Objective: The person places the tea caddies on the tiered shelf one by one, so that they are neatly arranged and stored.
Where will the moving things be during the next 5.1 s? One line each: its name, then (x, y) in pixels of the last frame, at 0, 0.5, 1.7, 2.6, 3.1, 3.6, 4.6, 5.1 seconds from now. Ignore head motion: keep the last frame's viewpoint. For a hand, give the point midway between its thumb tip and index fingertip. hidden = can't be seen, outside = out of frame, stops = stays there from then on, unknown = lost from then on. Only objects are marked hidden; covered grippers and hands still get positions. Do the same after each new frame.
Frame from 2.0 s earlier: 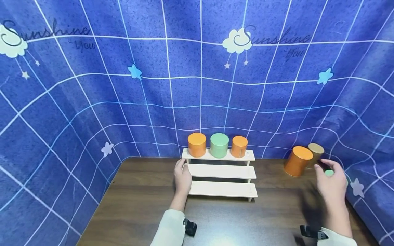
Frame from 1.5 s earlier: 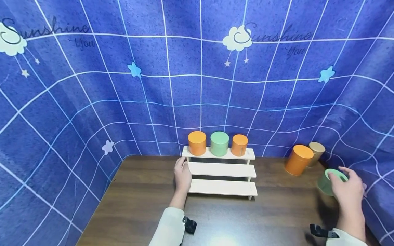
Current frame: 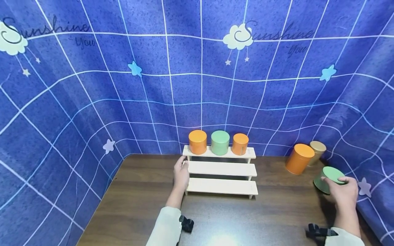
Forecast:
green tea caddy: (329, 180) (326, 174) (319, 163) (295, 159) (282, 161) (268, 165) (224, 171) (213, 172)
right hand: (326, 180) (329, 168) (323, 158) (297, 157) (284, 159) (270, 164) (224, 172) (211, 172)

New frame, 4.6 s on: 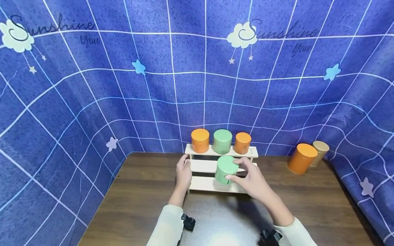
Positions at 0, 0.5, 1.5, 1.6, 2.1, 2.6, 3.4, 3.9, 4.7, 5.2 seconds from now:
green tea caddy: (227, 170) (216, 170) (207, 165) (206, 165) (204, 164) (202, 162) stops
right hand: (226, 170) (214, 171) (204, 165) (204, 165) (203, 165) (200, 165) (199, 166) (199, 166) (198, 166) (202, 166)

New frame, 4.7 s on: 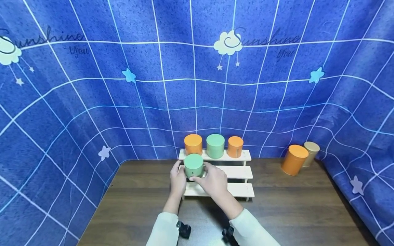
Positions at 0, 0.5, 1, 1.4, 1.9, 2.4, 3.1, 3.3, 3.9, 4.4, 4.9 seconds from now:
right hand: (192, 171) (196, 171) (211, 169) (231, 164) (256, 154) (283, 150) (290, 159) (291, 161) (293, 165) (294, 158) (288, 153)

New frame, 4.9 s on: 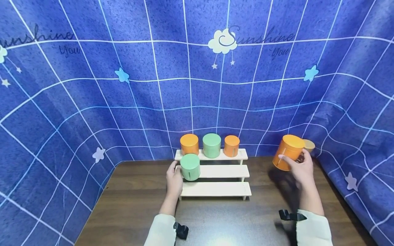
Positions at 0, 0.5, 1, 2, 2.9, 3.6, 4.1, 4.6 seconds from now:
tall orange tea caddy: (288, 152) (282, 152) (269, 153) (253, 157) (243, 161) (232, 164) (224, 163) (218, 163)
right hand: (284, 152) (276, 152) (264, 153) (248, 158) (238, 161) (228, 164) (225, 171) (220, 172)

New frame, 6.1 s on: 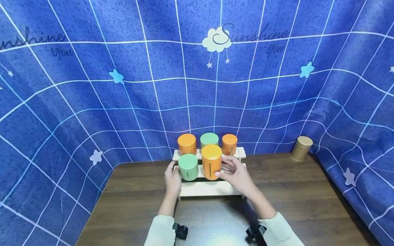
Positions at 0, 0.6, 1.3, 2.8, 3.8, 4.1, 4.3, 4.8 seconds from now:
gold tea caddy: (302, 148) (302, 148) (302, 148) (302, 148) (298, 150) (292, 153) (290, 155) (289, 161)
right hand: (214, 167) (214, 164) (226, 162) (294, 144) (298, 148) (296, 146) (296, 148) (293, 147)

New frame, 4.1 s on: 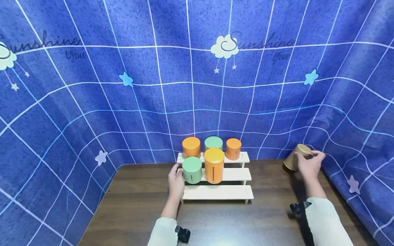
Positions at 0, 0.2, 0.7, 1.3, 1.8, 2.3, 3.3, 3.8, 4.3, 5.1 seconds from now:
gold tea caddy: (297, 158) (294, 160) (294, 166) (285, 167) (280, 167) (264, 166) (241, 164) (239, 165) stops
right hand: (300, 151) (300, 154) (297, 152) (283, 151) (274, 151) unknown

